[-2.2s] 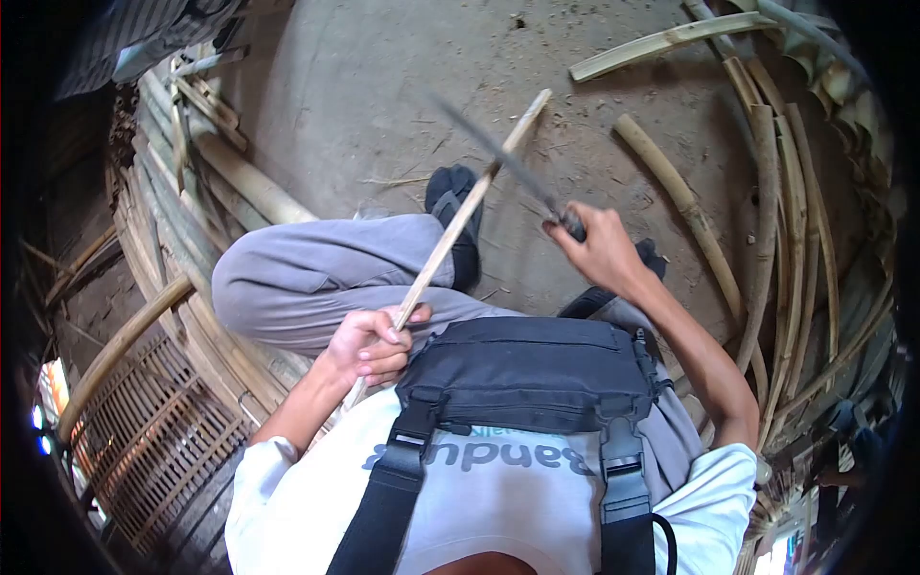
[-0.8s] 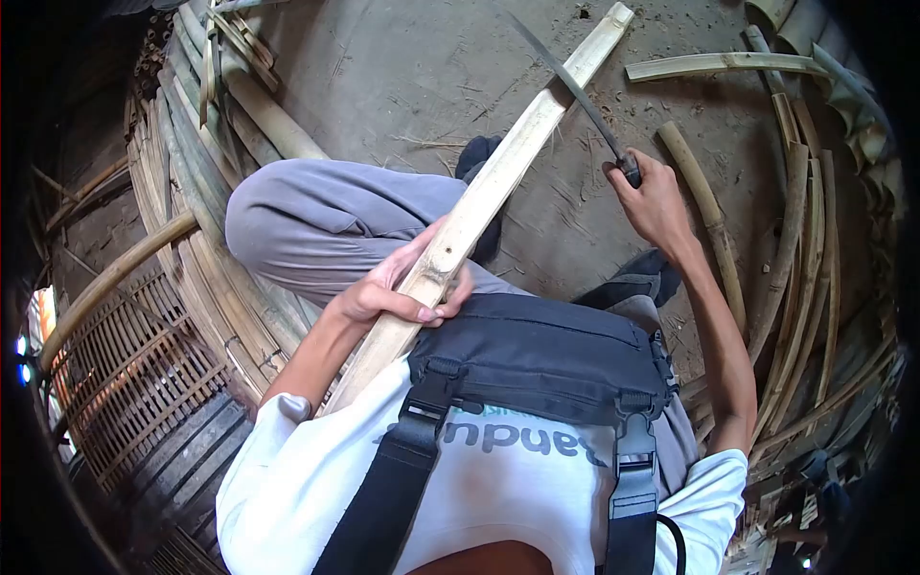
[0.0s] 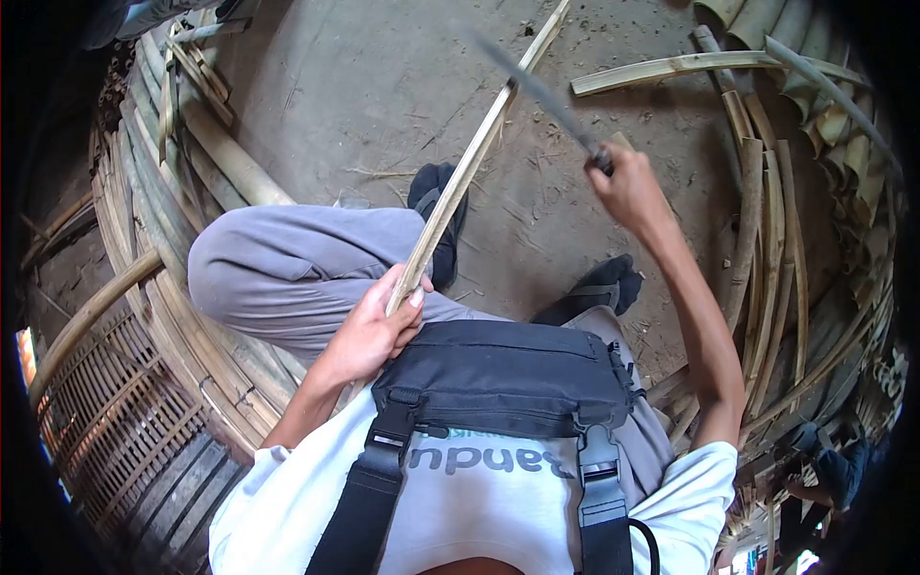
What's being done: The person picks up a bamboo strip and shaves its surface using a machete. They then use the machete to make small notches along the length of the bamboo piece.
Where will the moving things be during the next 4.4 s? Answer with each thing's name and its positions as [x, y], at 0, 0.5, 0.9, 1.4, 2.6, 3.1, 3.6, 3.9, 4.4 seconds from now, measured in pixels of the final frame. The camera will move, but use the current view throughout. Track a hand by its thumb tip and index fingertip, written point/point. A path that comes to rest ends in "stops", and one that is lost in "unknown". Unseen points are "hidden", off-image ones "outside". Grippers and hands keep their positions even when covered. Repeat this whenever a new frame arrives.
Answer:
pale split bamboo strip: [460, 180] [477, 172] [496, 166] [507, 154] [449, 169] [464, 172] [474, 147] stops
machete with dark handle: [543, 98] [560, 125] [611, 79] [619, 61] [453, 203] [534, 116] [478, 181] [550, 102] [520, 133]
left hand: [428, 299]/[434, 293] [421, 303]/[428, 287] [427, 310]/[435, 288] [423, 313]/[428, 295] [425, 287]/[420, 237] [437, 295]/[433, 280] [434, 293]/[432, 279] [428, 295]/[428, 280] [414, 308]/[403, 273]
right hand: [588, 171]/[594, 170] [612, 183]/[617, 184] [639, 142]/[646, 150] [639, 119]/[644, 124] [539, 261]/[540, 248] [592, 184]/[593, 181] [566, 220]/[570, 217] [611, 166]/[611, 163] [604, 182]/[603, 178]

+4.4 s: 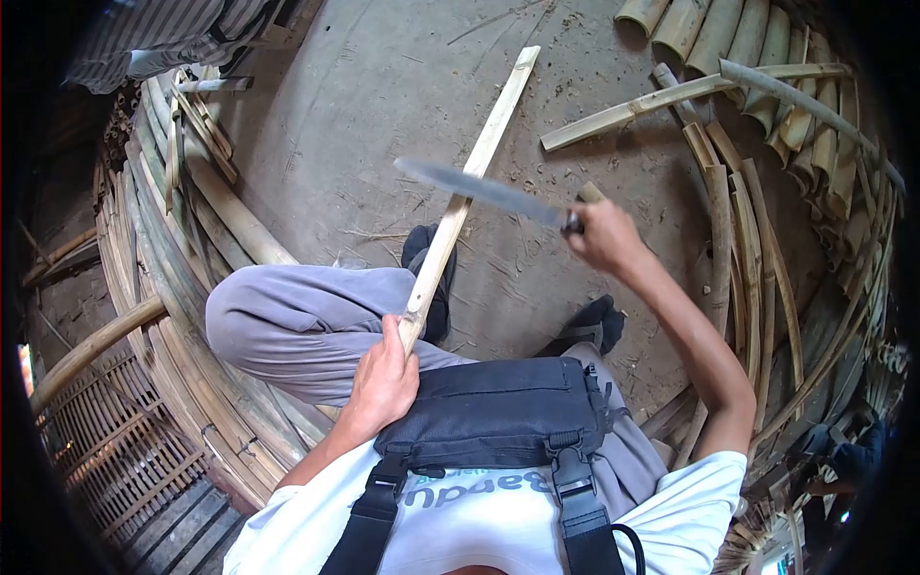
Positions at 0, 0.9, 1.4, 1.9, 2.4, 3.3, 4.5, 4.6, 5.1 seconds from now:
pale split bamboo strip: [454, 216] [453, 218] [451, 213] [447, 215] [443, 243] [441, 248] [439, 261] [440, 261] [431, 271]
machete with dark handle: [496, 194] [488, 193] [551, 111] [526, 150] [504, 169] [508, 173] [529, 162] [541, 176] [566, 157]
left hand: [408, 356]/[398, 325] [410, 348]/[404, 325] [402, 356]/[396, 332] [396, 361]/[389, 339] [397, 364]/[393, 354] [398, 366]/[396, 355] [372, 389]/[369, 380] [370, 387]/[368, 380] [361, 394]/[359, 389]
right hand: [574, 231]/[573, 228] [565, 230]/[565, 224] [593, 157]/[598, 155] [581, 193]/[581, 191] [565, 203]/[566, 198] [570, 212]/[566, 206] [579, 206]/[583, 202] [588, 215]/[594, 212] [601, 205]/[609, 206]

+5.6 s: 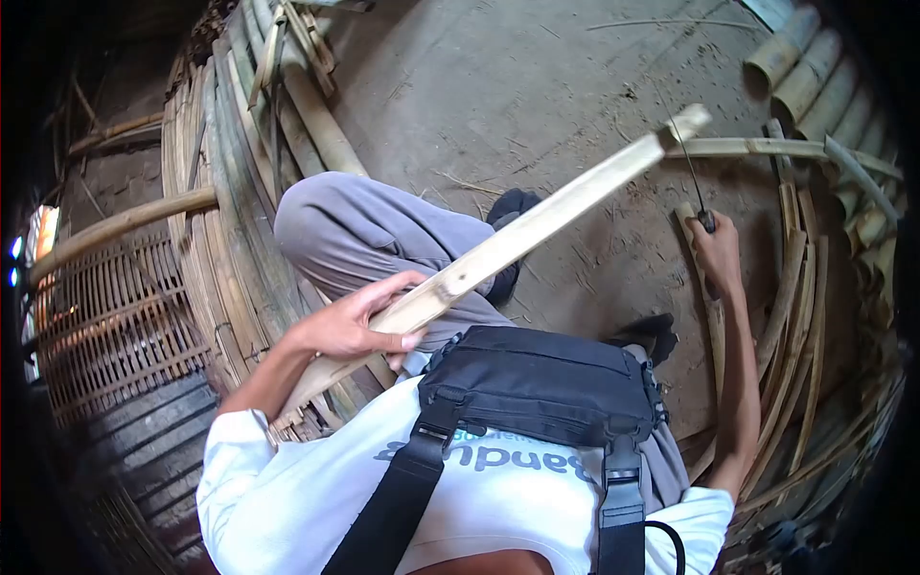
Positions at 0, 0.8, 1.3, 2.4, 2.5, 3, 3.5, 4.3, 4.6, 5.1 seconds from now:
pale split bamboo strip: [489, 259] [551, 235] [560, 270] [625, 216] [630, 214] [627, 218] [629, 213] [637, 205] [628, 203] [551, 194]
machete with dark handle: [694, 181] [602, 151] [588, 170] [664, 182] [607, 224] [687, 171] [602, 230] [668, 160] [714, 141] [722, 128]
left hand: [422, 325]/[436, 293] [515, 297]/[529, 280] [471, 363]/[487, 338] [584, 266]/[594, 268] [584, 270]/[594, 271] [579, 275]/[588, 273] [583, 270]/[592, 269] [559, 286]/[567, 285] [535, 297]/[543, 293] [394, 340]/[405, 328]
right hand: [692, 216]/[701, 232] [648, 245]/[657, 252] [631, 281]/[640, 283] [703, 267]/[706, 263] [676, 294]/[677, 282] [717, 261]/[714, 255] [676, 290]/[674, 281] [726, 229]/[724, 217] [745, 214]/[742, 208] [747, 191]/[748, 189]

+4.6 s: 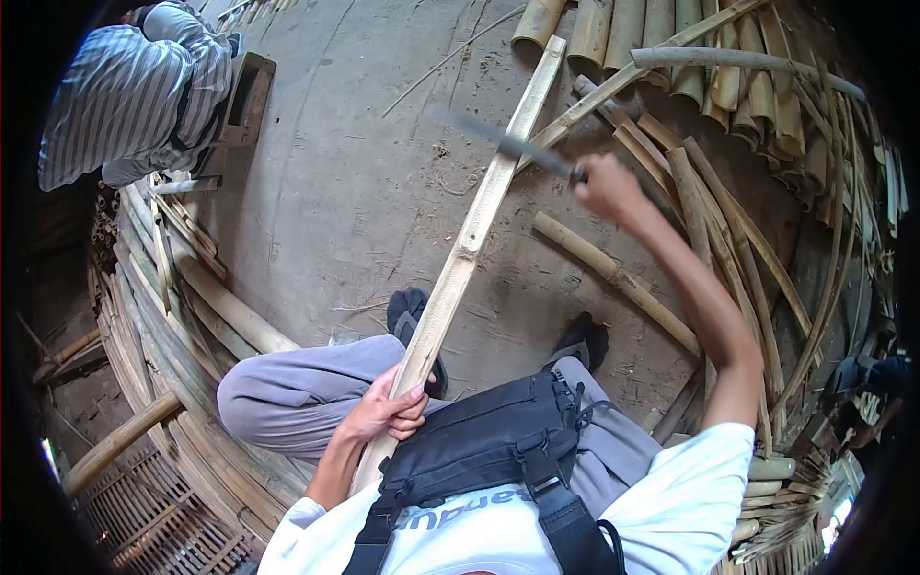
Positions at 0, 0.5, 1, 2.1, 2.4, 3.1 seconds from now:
pale split bamboo strip: [459, 267] [399, 297] [242, 145] [319, 200] [397, 141] [420, 249]
machete with dark handle: [520, 148] [525, 129] outside [364, 23] outside [425, 185]
left hand: [422, 390]/[433, 381] [341, 471]/[347, 458] [277, 298]/[293, 233] [592, 116]/[540, 71] [508, 459]/[544, 442] [395, 367]/[414, 362]
right hand: [585, 189]/[583, 184] [578, 166]/[581, 161] [460, 21]/[459, 54] [433, 191]/[438, 101] [509, 74]/[491, 25] [490, 231]/[518, 229]

